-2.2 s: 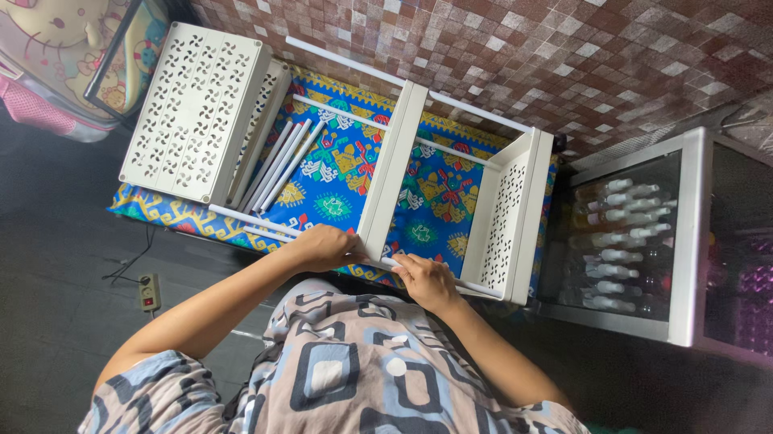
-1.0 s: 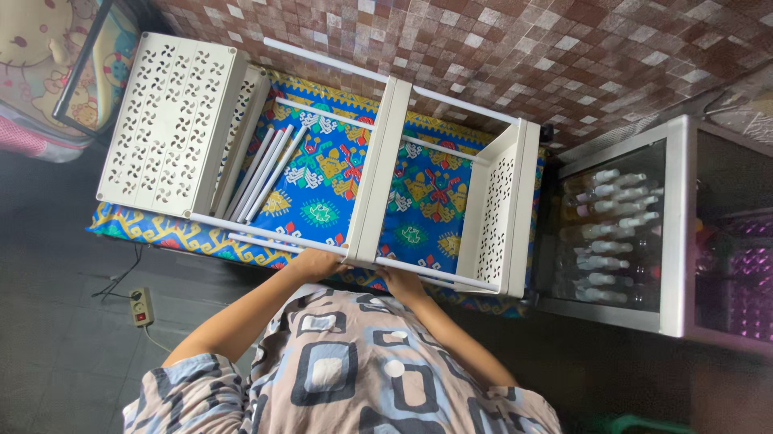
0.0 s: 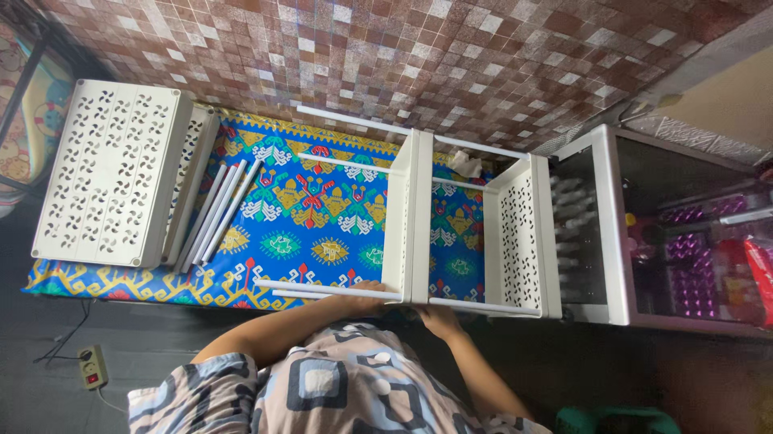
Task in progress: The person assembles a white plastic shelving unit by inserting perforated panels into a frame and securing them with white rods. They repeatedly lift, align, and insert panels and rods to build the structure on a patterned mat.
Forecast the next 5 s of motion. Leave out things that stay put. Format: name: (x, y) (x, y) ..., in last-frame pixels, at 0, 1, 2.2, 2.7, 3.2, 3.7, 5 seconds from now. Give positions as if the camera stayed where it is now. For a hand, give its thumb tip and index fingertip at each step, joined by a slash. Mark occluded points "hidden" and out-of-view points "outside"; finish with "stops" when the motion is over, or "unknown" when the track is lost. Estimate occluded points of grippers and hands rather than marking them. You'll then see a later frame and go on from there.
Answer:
white perforated plastic tray: (111, 174) (111, 193) (119, 177) (141, 197) (283, 210) (309, 213) (300, 195)
white plastic rod: (232, 211) (232, 211) (223, 201) (196, 256) (448, 216) (408, 198) (404, 153)
left hand: (388, 308)/(396, 300) (140, 225)/(118, 218) (46, 234)/(46, 246) (31, 260)/(47, 256) (207, 171)/(212, 171) (258, 170)/(255, 165) (276, 208)/(273, 179)
right hand: (411, 303)/(414, 291) (359, 305)/(371, 301) (219, 242)/(224, 232) (211, 313)/(216, 281) (385, 235)/(402, 221) (384, 187)/(385, 185) (382, 163)/(386, 161)

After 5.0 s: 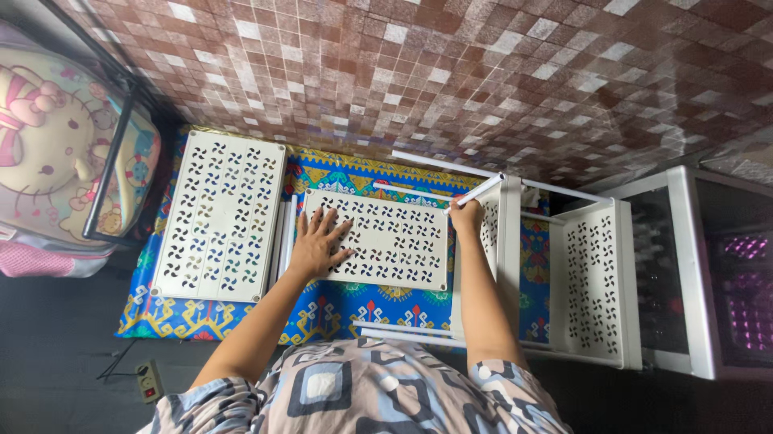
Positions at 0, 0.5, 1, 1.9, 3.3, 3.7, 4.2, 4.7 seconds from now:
white plastic rod: hidden (297, 227) (424, 277) (478, 294) stops
white plastic rod: hidden hidden hidden (291, 253) (294, 283) stops
white plastic rod: hidden hidden hidden hidden hidden (268, 284) (272, 272) (255, 247)
left hand: (352, 251)/(349, 222) (291, 255)/(290, 253) (377, 293)/(380, 277) (291, 295)/(275, 296) (305, 287)/(302, 276) (303, 287)/(297, 279) (282, 310)/(270, 312) (231, 285)/(223, 286)
right hand: (451, 201)/(455, 200) (436, 242)/(442, 235) (395, 281)/(392, 278) (469, 293)/(473, 291) (289, 278)/(293, 273) (283, 282)/(285, 277) (303, 286)/(307, 245) (307, 245)/(284, 228)

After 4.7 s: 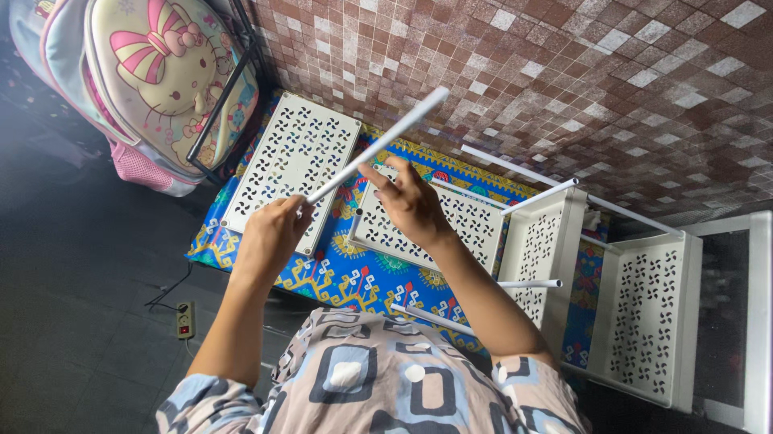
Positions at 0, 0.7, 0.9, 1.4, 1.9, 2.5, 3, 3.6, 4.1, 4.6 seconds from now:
white perforated plastic tray: (429, 223) (429, 223) (429, 223) (429, 223) (429, 223) (410, 238) (362, 234) (423, 248) (416, 242) (416, 245)
white plastic rod: (540, 197) (540, 197) (540, 197) (540, 197) (540, 197) (517, 197) (475, 163) (523, 181) (520, 199) (521, 208)
white plastic rod: (529, 285) (529, 285) (529, 285) (529, 285) (529, 285) (544, 278) (515, 245) (547, 260) (518, 287) (518, 297)
white plastic rod: (356, 223) (355, 214) (359, 212) (357, 209) (357, 213) (359, 231) (328, 233) (343, 230) (349, 246) (355, 251)
white plastic rod: (374, 147) (394, 154) (391, 147) (378, 123) (376, 132) (384, 143) (346, 116) (359, 162) (367, 166) (374, 153)
left hand: (310, 211)/(302, 211) (351, 199)/(355, 226) (355, 199)/(356, 226) (356, 199)/(356, 226) (353, 200)/(354, 227) (345, 253)/(347, 248) (309, 267)/(307, 260) (343, 258)/(346, 265) (371, 173)/(371, 160) (377, 157)/(373, 168)
right hand: (378, 193)/(368, 168) (391, 154)/(393, 154) (384, 149)/(387, 149) (367, 135)/(376, 145) (368, 140)/(373, 146) (477, 267)/(480, 230) (477, 280)/(482, 270) (546, 256)/(540, 265) (550, 270)/(548, 284) (566, 279)/(554, 302)

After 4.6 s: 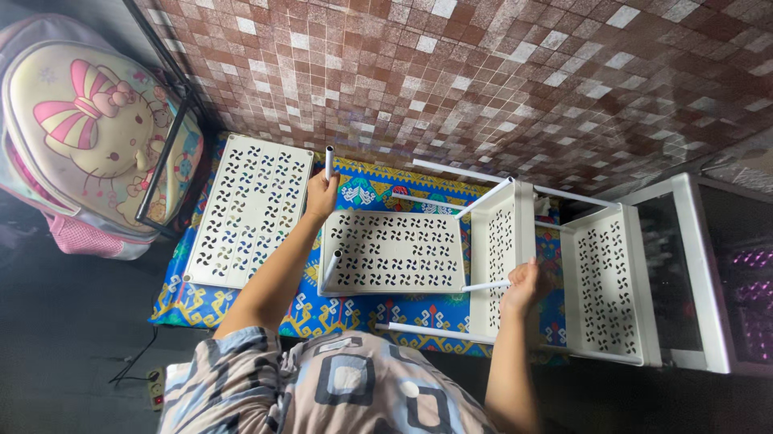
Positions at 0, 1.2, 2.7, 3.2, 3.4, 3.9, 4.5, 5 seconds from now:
white perforated plastic tray: (391, 252) (315, 172) (275, 179) (293, 179) (293, 191) (282, 206) (304, 206) (283, 220)
white plastic rod: (484, 198) (408, 106) (416, 143) (433, 119) (425, 139) (384, 148) (400, 145) (374, 147)
white plastic rod: (495, 285) (464, 198) (376, 187) (383, 177) (380, 181) (372, 192) (364, 206) (345, 214)
white plastic rod: (330, 270) (296, 330) (247, 318) (259, 304) hidden hidden hidden hidden
white plastic rod: (327, 175) (179, 322) (255, 352) (274, 350) (291, 348) (343, 330) (304, 333) (289, 348)
left hand: (337, 174)/(334, 185) (237, 242)/(216, 224) (201, 273)/(143, 267) (226, 280)/(158, 289) (227, 292)/(190, 309) (276, 301)/(252, 304) (234, 279)/(232, 259) (213, 264)/(196, 267)
right hand: (533, 260)/(527, 284) (516, 263)/(508, 267) (414, 188)/(434, 151) (428, 140)/(431, 120) (413, 136)/(412, 124) (300, 310)/(290, 251) (307, 280)/(289, 268) (315, 295)/(299, 288)

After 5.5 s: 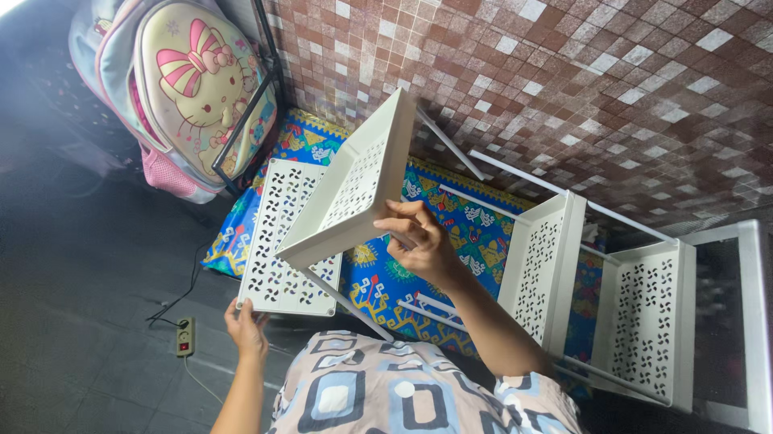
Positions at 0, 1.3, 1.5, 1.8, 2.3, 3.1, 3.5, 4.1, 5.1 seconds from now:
white perforated plastic tray: (353, 183) (293, 178) (304, 178) (318, 187) (346, 191) (350, 193) (361, 188) (363, 183) (347, 176)
white perforated plastic tray: (287, 239) (110, 220) (188, 191) (254, 207) (289, 191) (296, 186) stops
white plastic rod: (449, 142) (378, 117) (390, 119) (400, 125) (434, 140) (436, 140) (448, 145) (450, 141) (452, 94)
white plastic rod: hidden (363, 159) (373, 163) (383, 167) (412, 178) (414, 177) (426, 179) (425, 175) (431, 141)
white plastic rod: hidden (318, 276) (325, 276) (344, 285) (352, 288) (403, 299) (403, 300) hidden (411, 292)
white plastic rod: (347, 304) (314, 269) (334, 268) (377, 276) (393, 291) (406, 293) (410, 292) (407, 292) (450, 252)
left hand: (244, 299)/(234, 297) (206, 298)/(159, 310) (215, 271)/(171, 275) (226, 259)/(202, 257) (230, 225)/(223, 225) (294, 240)/(294, 219) (340, 235)/(345, 222) (340, 215)/(324, 215) (324, 244)/(320, 238)
right hand: (387, 235)/(378, 222) (297, 254)/(285, 236) (319, 263)/(314, 239) (345, 274)/(340, 257) (356, 279)/(352, 265) (337, 275)/(342, 267) (340, 270)/(342, 266) (336, 262)/(343, 268) (406, 251)/(398, 243)

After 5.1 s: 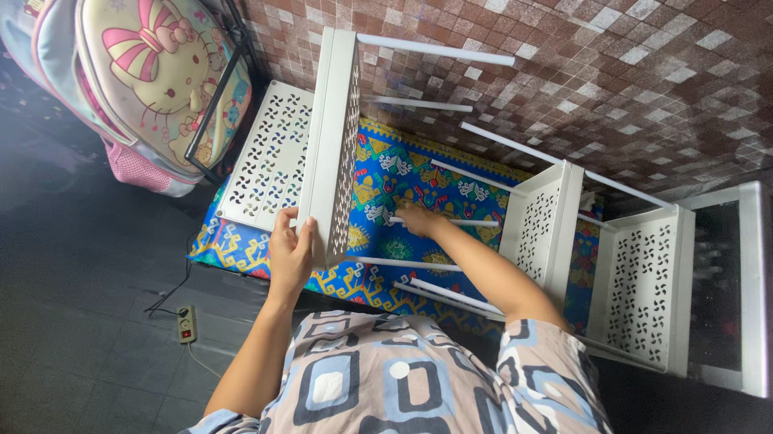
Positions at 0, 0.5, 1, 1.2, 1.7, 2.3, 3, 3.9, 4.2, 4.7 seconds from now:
white perforated plastic tray: (330, 147) (298, 151) (290, 132) (297, 141) (361, 177) (366, 182) (336, 187) (324, 175) (336, 142) (352, 229)
white plastic rod: (435, 49) (391, 19) (511, 50) (560, 63) (553, 181) (447, 287) (462, 287) (434, 283) (364, 269) (496, 195)
white plastic rod: (417, 104) (390, 86) (450, 95) (472, 98) (524, 106) (430, 129) hidden (416, 259) (352, 269) (480, 205)
white plastic rod: (405, 263) (410, 259) (444, 225) (455, 224) (460, 241) stops
left hand: (311, 220)/(308, 215) (283, 235)/(281, 224) (280, 285)/(270, 273) (275, 293)/(266, 282) (299, 298)/(294, 289) (378, 242)/(361, 200) (357, 261)/(354, 236) (319, 225)/(314, 219) (319, 253)/(308, 246) (350, 328)/(327, 320)
right hand: (401, 225)/(393, 218) (345, 263)/(348, 259) (368, 215)/(375, 212) (402, 217)/(403, 210) (456, 143)/(475, 115) (434, 131)/(425, 123) (387, 317)/(374, 303) (352, 298)/(349, 286) (344, 285)/(357, 297) (471, 185)/(473, 179)

